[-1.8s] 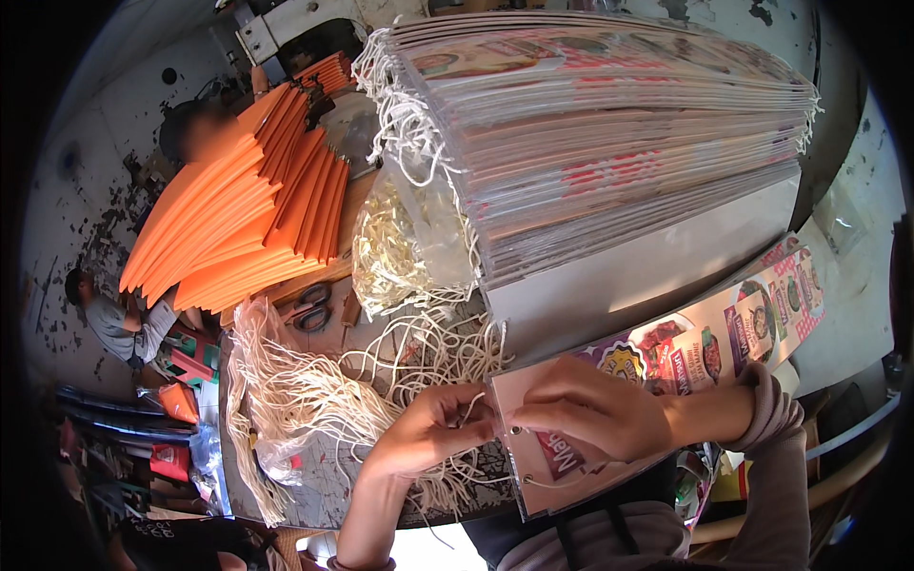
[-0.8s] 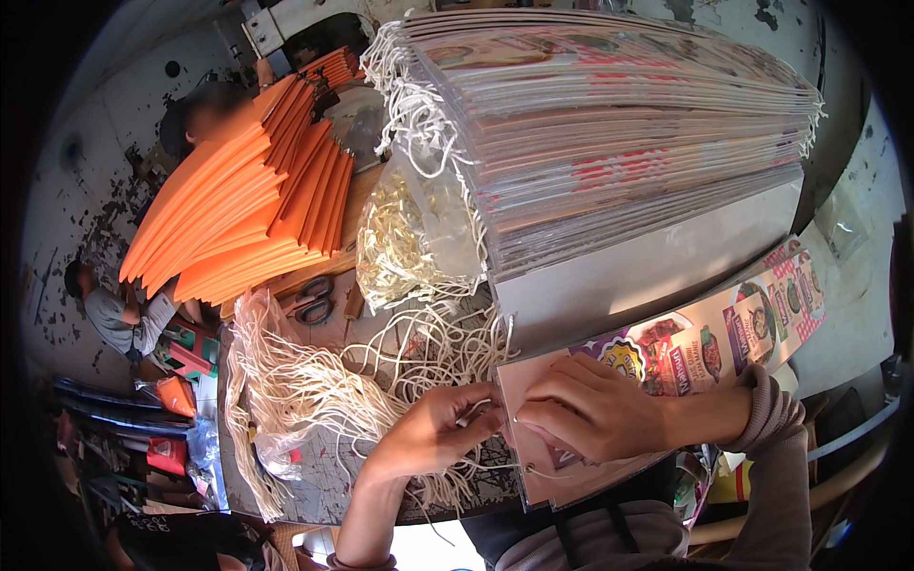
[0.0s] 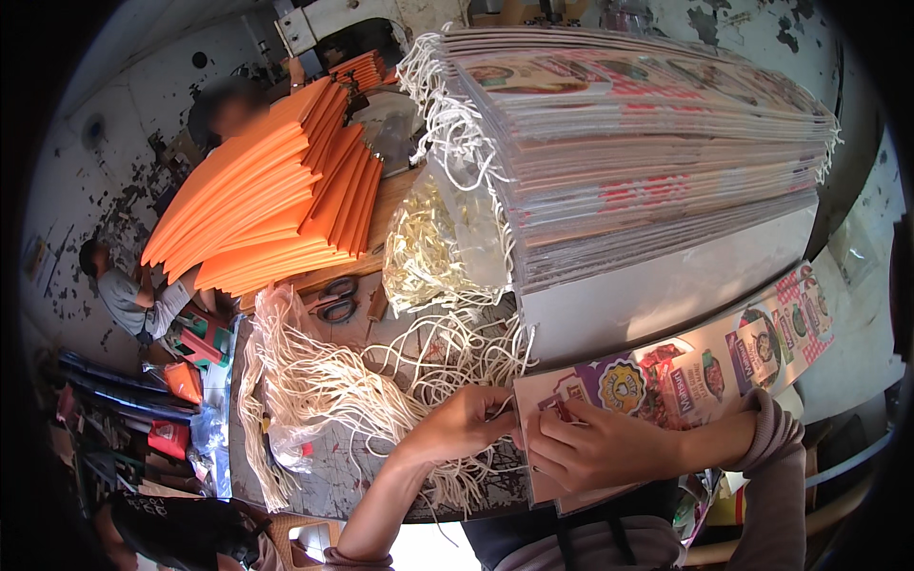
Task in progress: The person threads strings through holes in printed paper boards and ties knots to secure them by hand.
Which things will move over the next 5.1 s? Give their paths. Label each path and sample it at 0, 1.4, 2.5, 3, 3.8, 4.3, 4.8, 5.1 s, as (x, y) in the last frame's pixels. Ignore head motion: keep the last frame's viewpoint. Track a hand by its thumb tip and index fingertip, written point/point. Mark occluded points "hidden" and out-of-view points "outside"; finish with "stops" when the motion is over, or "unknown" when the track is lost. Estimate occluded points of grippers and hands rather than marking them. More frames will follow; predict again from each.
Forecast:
left hand: (517, 421)/(529, 413) (524, 441)/(539, 414) (527, 428)/(540, 407) (520, 440)/(541, 404) (520, 442)/(541, 415) (528, 438)/(546, 407) (524, 408)/(535, 399) (523, 402)/(534, 411)
right hand: (556, 450)/(543, 434) (559, 464)/(547, 437) (567, 444)/(542, 412) (569, 442)/(552, 424) (565, 455)/(555, 437) (561, 461)/(553, 436) (567, 455)/(552, 429) (559, 460)/(545, 423)

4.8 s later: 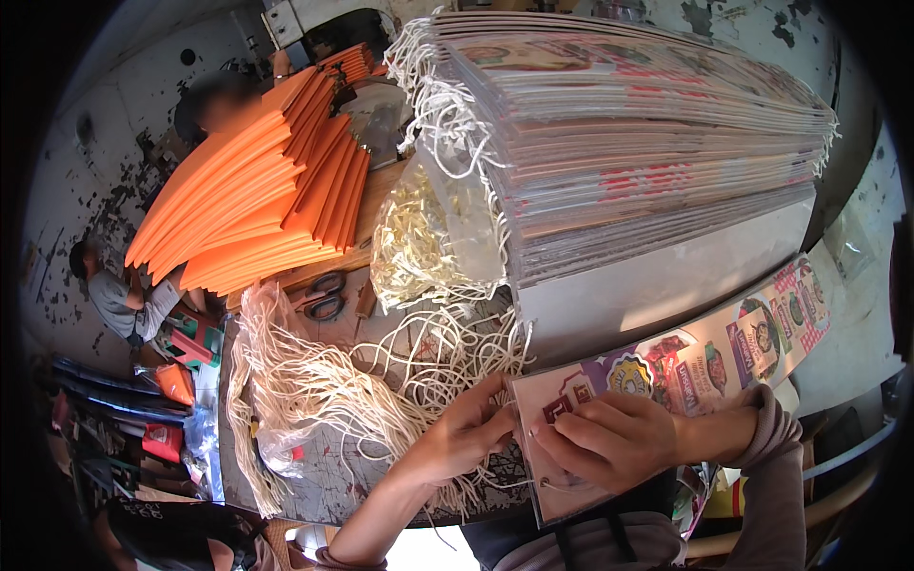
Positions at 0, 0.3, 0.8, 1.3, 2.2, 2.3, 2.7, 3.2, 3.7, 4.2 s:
printed paper board with white back: (688, 377) (686, 371) (686, 374) (686, 379) (687, 377) (686, 377) (688, 370) (704, 372) (705, 368) (702, 378)
white string: (506, 408) (499, 400) (501, 404) (494, 419) (506, 412) (504, 413) (511, 405) (495, 399) (457, 432) (448, 472)
left hand: (521, 406)/(532, 397) (520, 401)/(532, 409) (515, 423)/(534, 416) (515, 443)/(538, 409) (528, 430)/(545, 398) (528, 429)/(543, 406) (518, 414)/(521, 413) (496, 394)/(501, 396) (365, 431)/(363, 429) (385, 500)/(373, 482)
right hand: (567, 455)/(552, 429) (560, 460)/(544, 422) (553, 475)/(535, 435) (563, 501)/(544, 456) (560, 471)/(556, 443) (561, 471)/(553, 443) (559, 474)/(542, 431) (568, 474)/(529, 400) (556, 421)/(538, 369) (506, 445)/(505, 430)

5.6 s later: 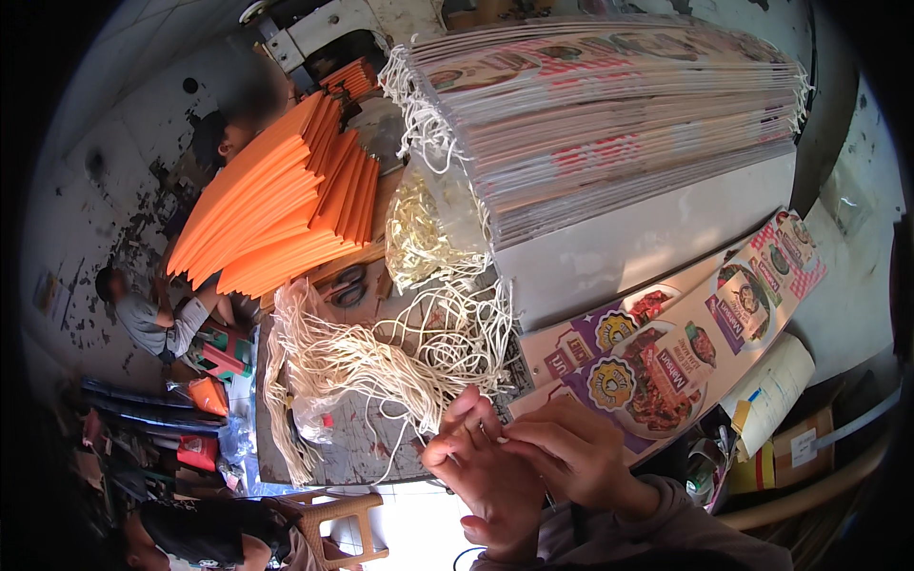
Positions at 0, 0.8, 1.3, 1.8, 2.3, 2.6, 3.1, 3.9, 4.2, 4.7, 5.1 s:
printed paper board with white back: (688, 357) (697, 348) (688, 328) (683, 319) stops
white string: (506, 433) (550, 443) (520, 459) (526, 451) (516, 453) (546, 426) (550, 425) (547, 436) (544, 428) (534, 433) (545, 429)
left hand: (460, 522)/(450, 436) (540, 450)/(534, 422) (533, 411)/(522, 397) (463, 509)/(493, 472) (507, 467)/(491, 448) (490, 461)/(498, 454) (527, 464)/(529, 462) (541, 450)/(508, 449) (541, 453)/(513, 451) (522, 449)/(403, 455) (539, 445)/(502, 429)
right hand: (512, 452)/(514, 432) (485, 560)/(472, 552) (476, 555)/(467, 550) (519, 522)/(511, 518) (529, 466)/(529, 464) (556, 428)/(557, 419) (557, 429)/(559, 422) (542, 447)/(546, 432) (541, 454)/(541, 437) (535, 455)/(532, 437) (545, 449)/(540, 435)

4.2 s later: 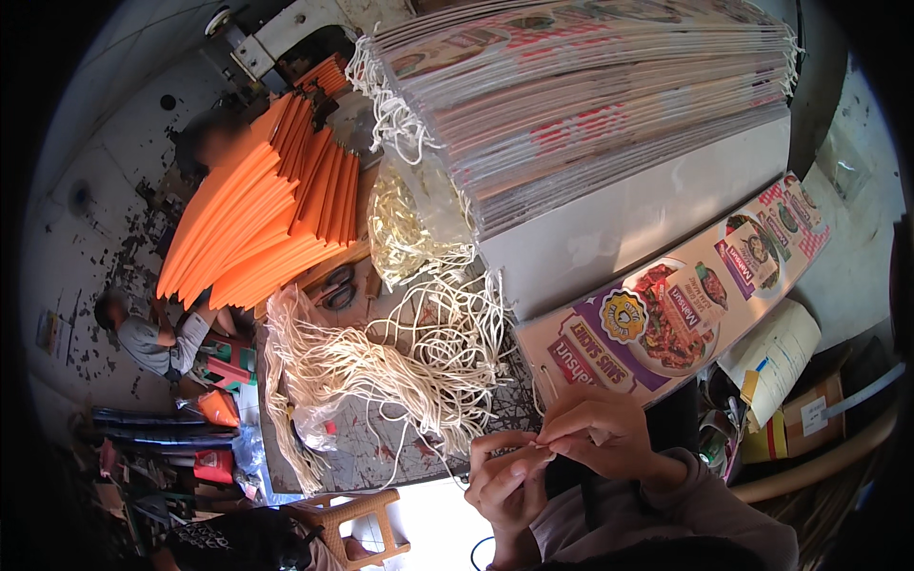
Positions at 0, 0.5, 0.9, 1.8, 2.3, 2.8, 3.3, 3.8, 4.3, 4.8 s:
printed paper board with white back: (685, 297) (685, 297) (685, 297) (685, 297) (685, 297) (699, 317) (657, 221) (659, 213) stops
white string: (543, 428) (531, 436) (544, 428) (523, 414) (505, 456) (498, 451) (519, 361) stops
left hand: (545, 448)/(513, 453) (524, 446)/(402, 462) (543, 439)/(503, 426) (512, 435)/(496, 431) (497, 467)/(478, 465) (422, 493)/(415, 486) (432, 480)/(436, 434) (489, 483)/(562, 457) (515, 529)/(585, 467) (538, 532)/(583, 463)
right hand: (545, 449)/(543, 432) (539, 450)/(533, 433) (549, 443)/(543, 429) (545, 415)/(540, 400) (534, 459)/(521, 436) (680, 395)/(690, 358) (679, 237)/(681, 180) (572, 463)/(592, 443) (575, 472)/(589, 456) (579, 471)/(596, 455)

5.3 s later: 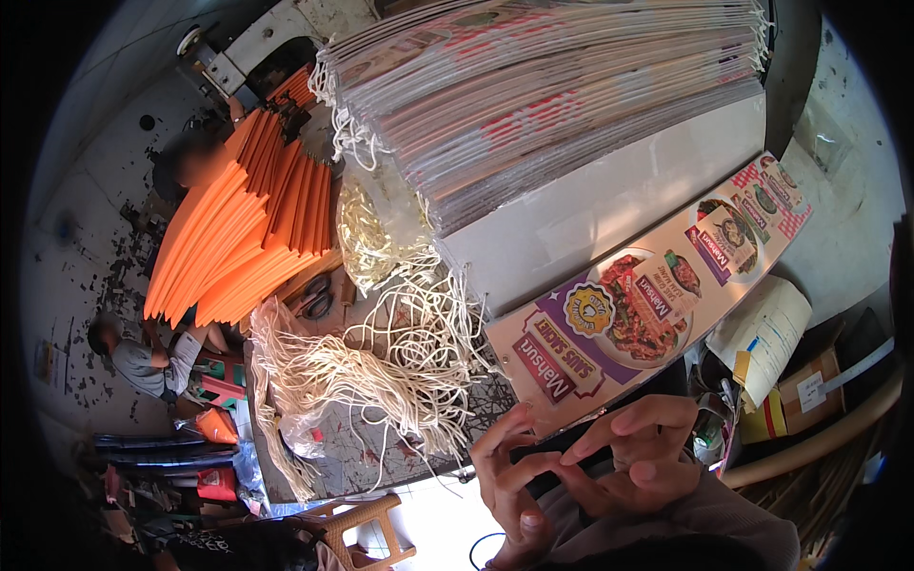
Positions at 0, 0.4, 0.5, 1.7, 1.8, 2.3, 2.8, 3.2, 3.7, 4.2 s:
left hand: (524, 519)/(550, 446) (559, 523)/(550, 444) (562, 502)/(549, 448) (448, 458)/(498, 406) (453, 460)/(501, 413) (539, 462)/(518, 449) (515, 464)/(492, 449) (523, 469)/(490, 457) (553, 453)/(525, 474) (548, 457)/(529, 480)
right hand: (574, 478)/(607, 459) (561, 476)/(579, 474) (559, 476)/(577, 475) (584, 421)/(605, 357) (579, 426)/(596, 370) (591, 423)/(600, 391) (588, 431)/(596, 409) (585, 435)/(590, 411) (561, 468)/(591, 441) (555, 455)/(576, 444)

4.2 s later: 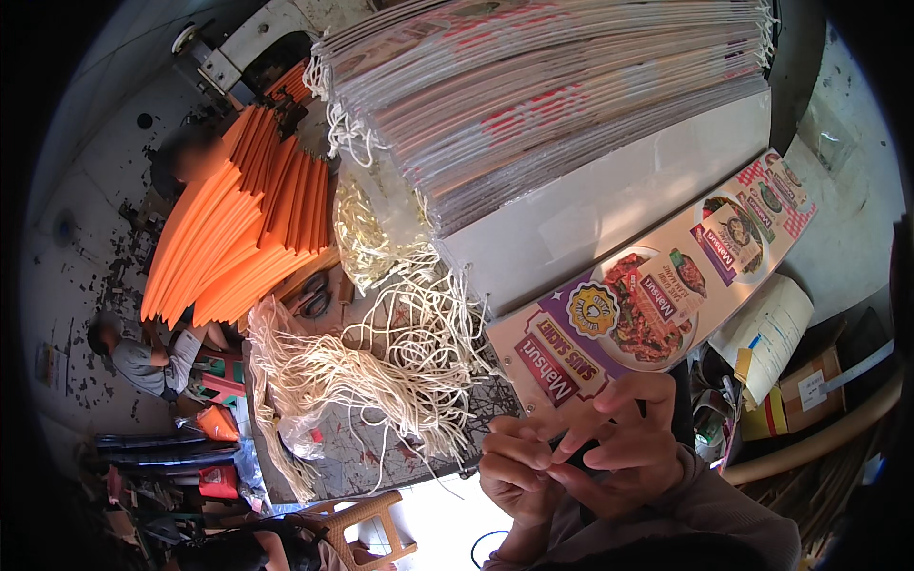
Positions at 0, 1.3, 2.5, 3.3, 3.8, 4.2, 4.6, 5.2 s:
white string: hidden hidden (517, 455) (613, 357) (539, 404) stops
left hand: (548, 461)/(530, 483) (554, 452)/(546, 476) (540, 455)/(522, 462) (499, 421)/(495, 407) (518, 420)/(511, 409) (531, 423)/(518, 412) (533, 421)/(519, 404) (538, 415)/(541, 401)
right hand: (556, 460)/(578, 451) (540, 468)/(541, 416) (533, 472)/(530, 452) (687, 379)/(684, 389) (563, 418)/(545, 395) (552, 420)/(549, 408) (551, 417)/(551, 401) (549, 418)/(546, 400)

